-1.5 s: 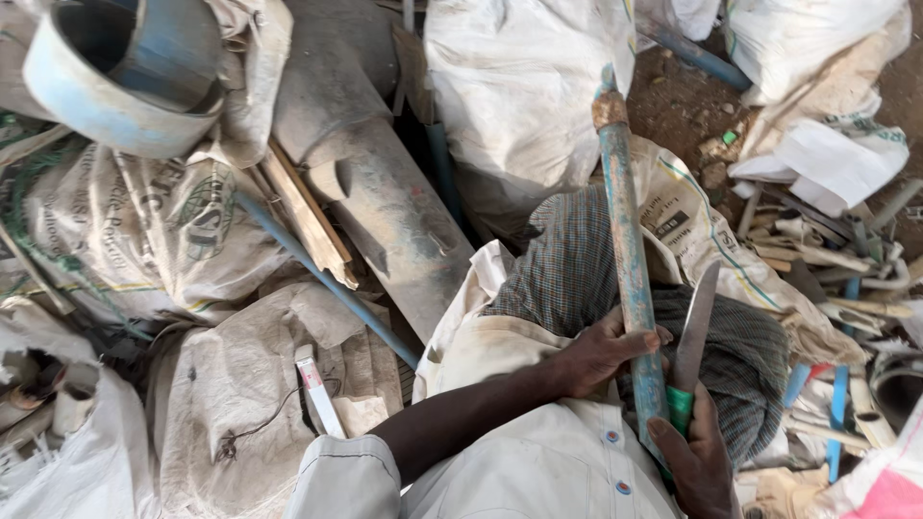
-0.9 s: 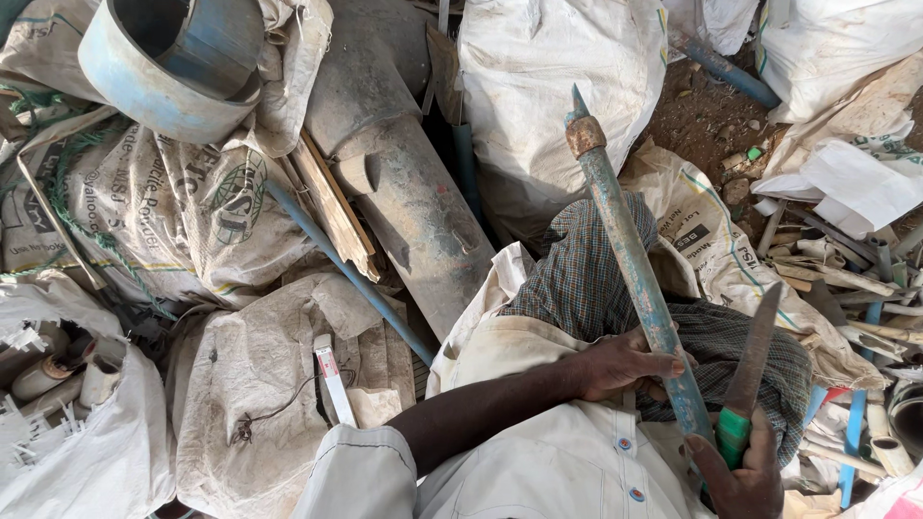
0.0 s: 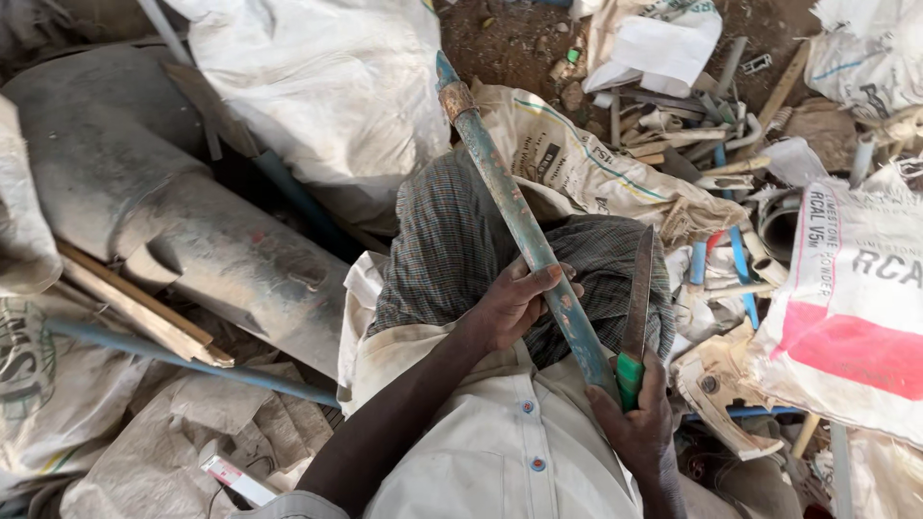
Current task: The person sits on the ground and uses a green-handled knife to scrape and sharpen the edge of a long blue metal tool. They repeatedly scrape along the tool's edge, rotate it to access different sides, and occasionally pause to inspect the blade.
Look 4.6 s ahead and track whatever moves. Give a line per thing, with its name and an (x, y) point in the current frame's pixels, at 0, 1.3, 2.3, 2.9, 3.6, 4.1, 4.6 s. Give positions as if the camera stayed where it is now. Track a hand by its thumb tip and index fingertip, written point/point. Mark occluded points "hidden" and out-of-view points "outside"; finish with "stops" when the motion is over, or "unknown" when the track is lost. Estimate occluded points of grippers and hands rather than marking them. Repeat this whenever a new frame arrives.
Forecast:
long worn blue pipe: (528, 238) (492, 249) (504, 263) (499, 260) (500, 257) (512, 249) (506, 261)
green-handled knife: (633, 334) (531, 253) (530, 234) (529, 238) (534, 228) (587, 165) (535, 230)
left hand: (553, 268)/(560, 265) (501, 271)/(502, 269) (511, 283)/(513, 270) (520, 276)/(521, 263) (518, 277)/(519, 264) (521, 283)/(520, 273) (522, 271)/(524, 260)
right hand: (594, 392)/(644, 347) (542, 290)/(546, 255) (539, 261)/(541, 228) (546, 232)/(546, 195) (551, 229)/(551, 194) (580, 219)/(584, 186) (556, 221)/(557, 184)

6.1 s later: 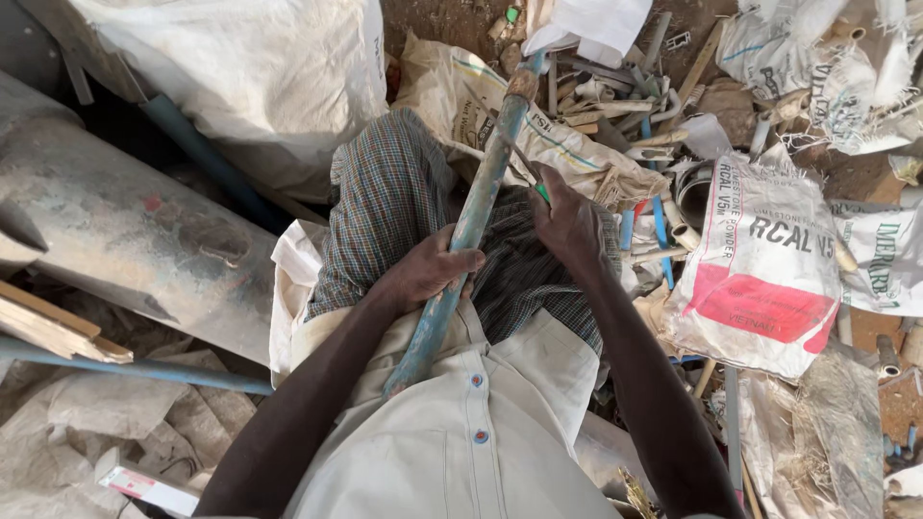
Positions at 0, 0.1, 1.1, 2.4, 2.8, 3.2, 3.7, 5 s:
long worn blue pipe: (470, 231) (467, 253) (471, 251) (469, 230) (469, 234) (470, 232) (486, 256) (496, 278)
green-handled knife: (532, 177) (515, 204) (545, 179) (493, 225) (494, 225) (498, 221) (566, 182) (563, 205)
left hand: (485, 270)/(476, 263) (482, 267)/(477, 259) (483, 273)/(475, 268) (476, 265)/(475, 263) (473, 268)/(474, 267) (472, 269)/(473, 268) (482, 282)/(492, 280) (523, 272)/(520, 262)
right hand: (520, 220)/(524, 195) (511, 221)/(517, 194) (537, 220)/(542, 199) (509, 236)/(511, 216) (500, 242)/(505, 222) (509, 237)/(513, 217) (554, 205)/(542, 190) (544, 237)/(546, 219)

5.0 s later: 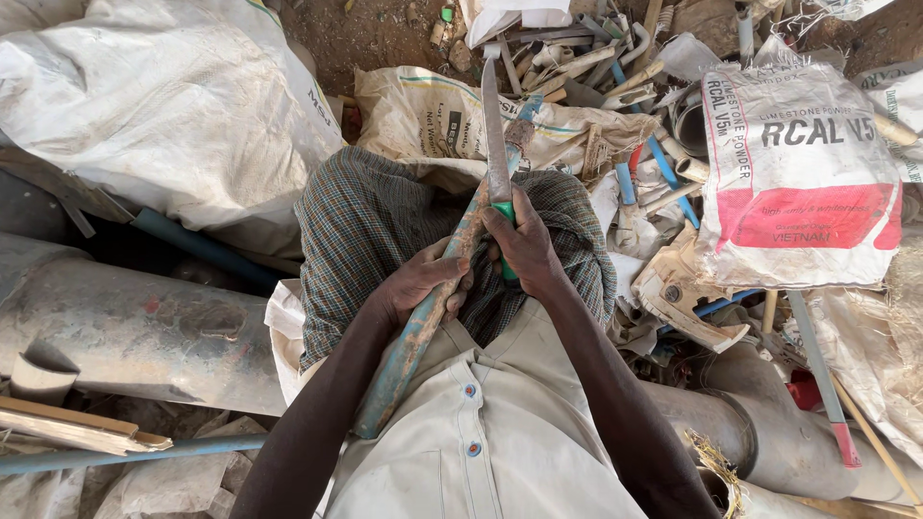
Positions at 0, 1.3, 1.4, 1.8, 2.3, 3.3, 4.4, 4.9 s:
long worn blue pipe: (451, 271) (436, 268) (431, 272) (435, 257) (433, 260) (438, 258) (441, 250) (433, 249)
green-handled knife: (499, 176) (503, 172) (476, 206) (488, 194) (509, 142) (471, 211) (475, 194) (480, 163)
left hand: (468, 258)/(477, 246) (449, 256)/(460, 235) (446, 250)/(460, 238) (442, 253)/(459, 238) (440, 248)/(458, 231) (448, 254)/(458, 220) (452, 253)/(456, 221) (444, 251)/(449, 226)
right hand: (488, 215)/(491, 195) (495, 202)/(492, 164) (495, 212)/(488, 178) (499, 194)/(487, 158) (517, 182)/(509, 151) (495, 219)/(488, 184) (494, 210)/(485, 172) (487, 206)/(480, 169)

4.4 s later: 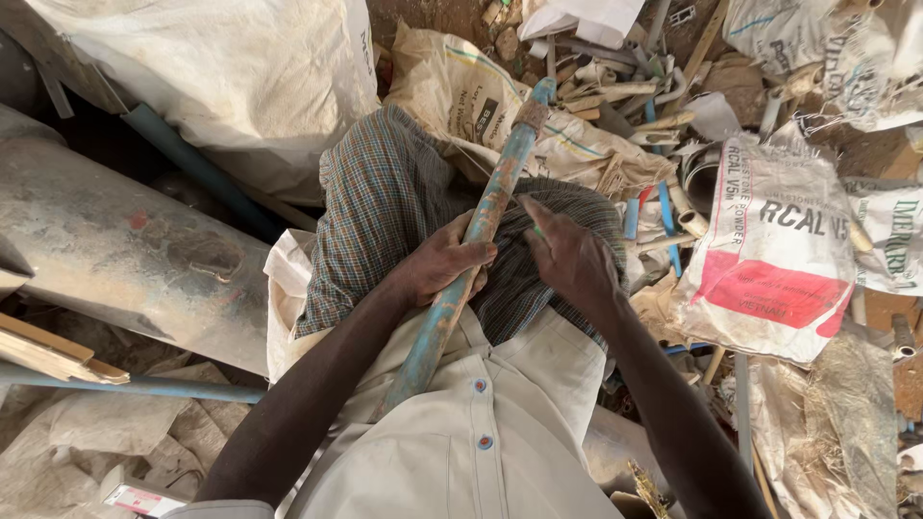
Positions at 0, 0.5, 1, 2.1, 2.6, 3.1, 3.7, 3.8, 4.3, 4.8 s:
long worn blue pipe: (473, 248) (465, 246) (458, 257) (462, 254) (457, 240) (457, 237) (452, 247) (458, 236) (463, 247) (453, 253)
green-handled knife: (516, 199) (531, 170) (520, 192) (538, 177) (503, 214) (508, 203) (499, 212) (499, 209) (515, 195) (509, 180)
left hand: (493, 256)/(489, 221) (485, 252)/(479, 224) (484, 245)/(480, 218) (483, 239)/(482, 216) (478, 235)/(478, 217) (472, 235)/(472, 224) (479, 241)/(476, 222) (480, 241)/(475, 222) (483, 250)/(474, 221) (481, 249)/(473, 218)
right hand: (532, 219)/(531, 180) (528, 214)/(529, 176) (523, 218)/(524, 180) (533, 216)/(535, 181) (524, 234)/(522, 198) (520, 227)/(522, 193) (507, 225)/(508, 189) (506, 226)/(507, 190) (510, 220)/(514, 185) (513, 219)/(519, 186)

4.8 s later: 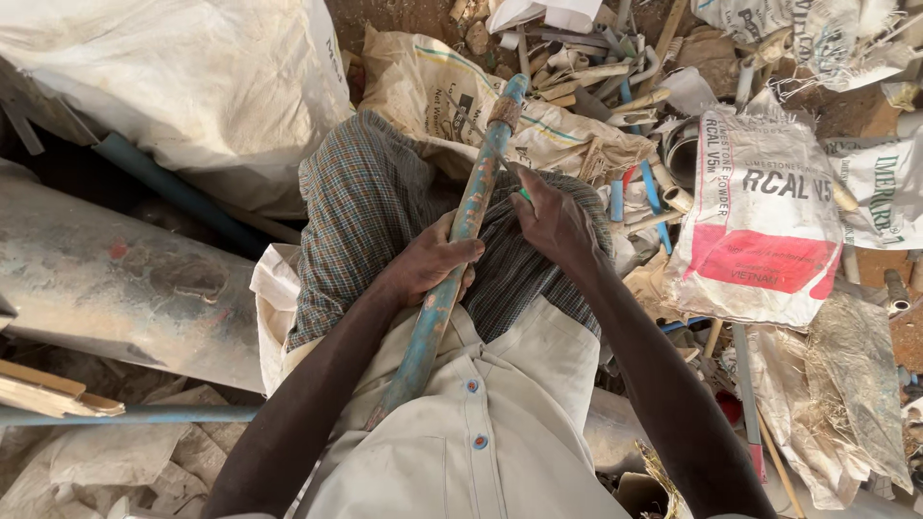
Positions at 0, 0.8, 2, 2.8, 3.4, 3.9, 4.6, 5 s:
green-handled knife: (515, 179) (535, 164) (509, 190) (492, 212) (517, 201) (514, 203) (515, 209) (526, 195)
right hand: (518, 218)/(524, 185) (527, 206)/(537, 177) (516, 205)/(524, 167) (504, 221)/(513, 191) (512, 216)/(520, 195) (517, 222)/(524, 218) (518, 223)/(532, 227) (525, 225)/(534, 229)

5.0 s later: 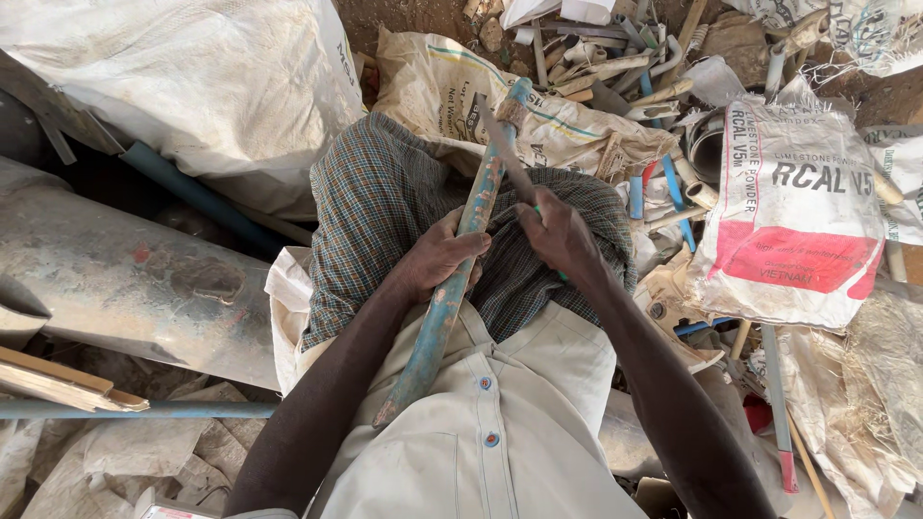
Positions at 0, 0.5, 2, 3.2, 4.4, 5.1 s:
long worn blue pipe: (464, 252) (459, 257) (458, 248) (462, 248) (451, 237) (448, 248)
green-handled knife: (524, 187) (505, 214) (514, 195) (517, 202) (498, 196) (497, 212)
left hand: (489, 242)/(479, 217) (487, 240)/(481, 214) (485, 230)/(481, 209) (485, 228)/(479, 206) (470, 226)/(465, 204) (472, 222)/(470, 201)
right hand: (524, 217)/(534, 221) (509, 219)/(522, 216) (523, 215)/(537, 211) (518, 212)/(535, 209) (503, 220)/(517, 212) (499, 220)/(513, 214)

